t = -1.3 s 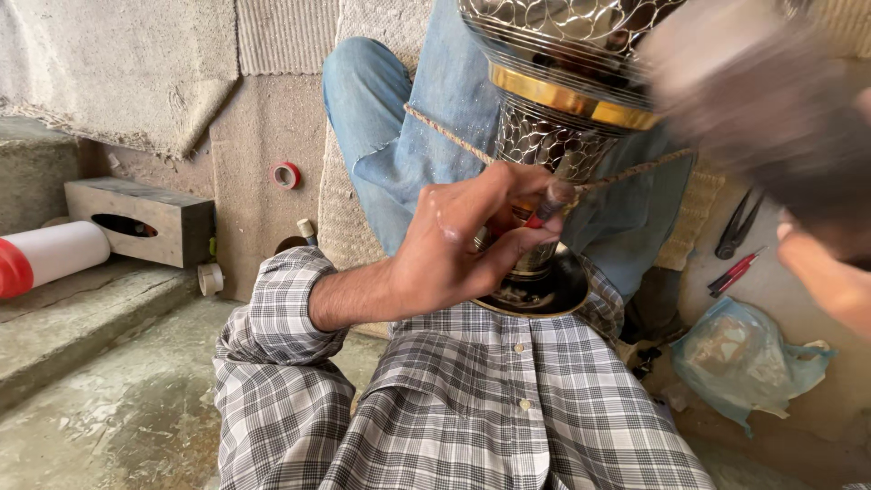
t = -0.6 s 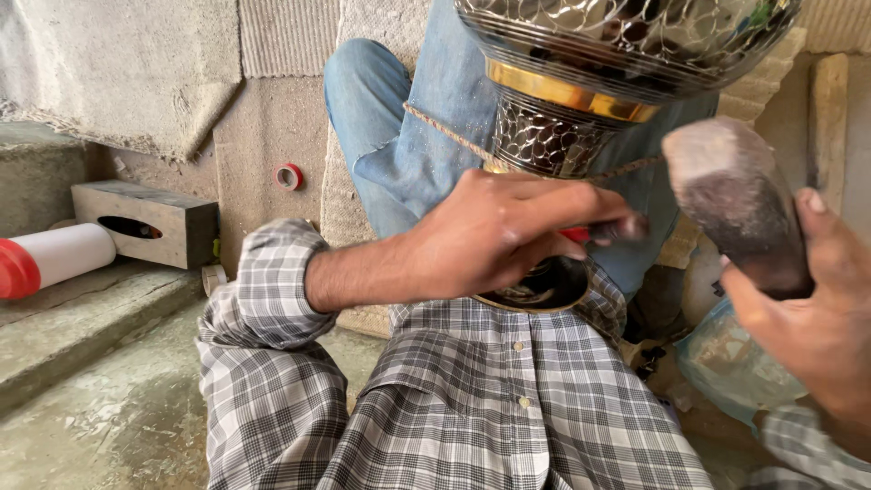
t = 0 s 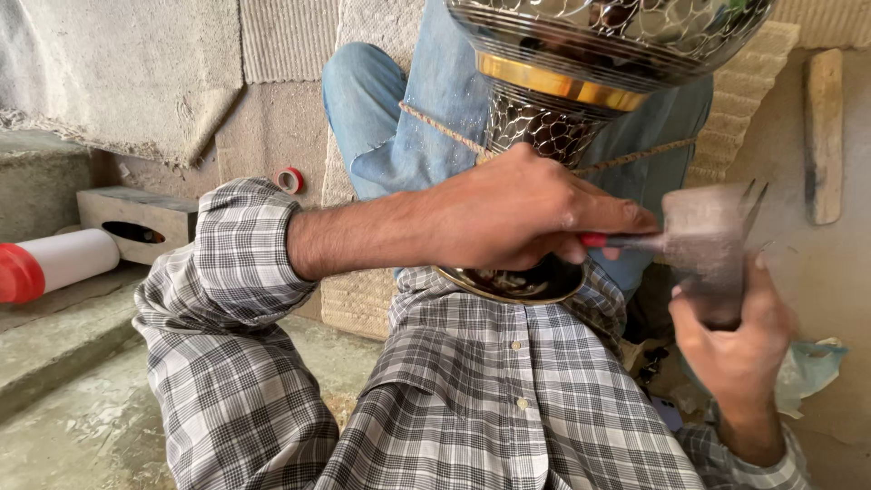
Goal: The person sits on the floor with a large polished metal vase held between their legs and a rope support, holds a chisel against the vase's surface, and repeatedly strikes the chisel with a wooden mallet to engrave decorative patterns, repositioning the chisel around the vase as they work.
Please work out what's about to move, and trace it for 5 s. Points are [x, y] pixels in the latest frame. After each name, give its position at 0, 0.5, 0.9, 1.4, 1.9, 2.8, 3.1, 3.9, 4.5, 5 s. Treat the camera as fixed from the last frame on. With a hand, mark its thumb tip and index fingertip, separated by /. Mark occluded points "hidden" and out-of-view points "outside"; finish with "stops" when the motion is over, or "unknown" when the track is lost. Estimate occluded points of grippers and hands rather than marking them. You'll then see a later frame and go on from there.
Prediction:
metal chisel with red band: [612, 241] [612, 295] [615, 315] [615, 322] [629, 285] [572, 233] [533, 228] [537, 218] [574, 224] [641, 290]
dark wooden mallet: [706, 253] [730, 350] [692, 359] [730, 406] [761, 310] [852, 150] [688, 196] [827, 90] [745, 189] [870, 316]
left hand: [585, 260]/[661, 228] [581, 300]/[660, 313] [573, 319]/[640, 349] [581, 319]/[649, 346] [561, 276]/[666, 266] [545, 246]/[590, 199] [542, 246]/[532, 205] [561, 245]/[535, 204] [577, 243]/[586, 196] [617, 294]/[689, 281]
right hand: [686, 292]/[754, 260] [658, 313]/[704, 327] [657, 312]/[663, 336] [682, 313]/[702, 332] [704, 317]/[766, 319] [771, 266]/[772, 202] [827, 256]/[771, 156] outside/[825, 146] [864, 260]/[826, 158] [763, 333]/[866, 318]

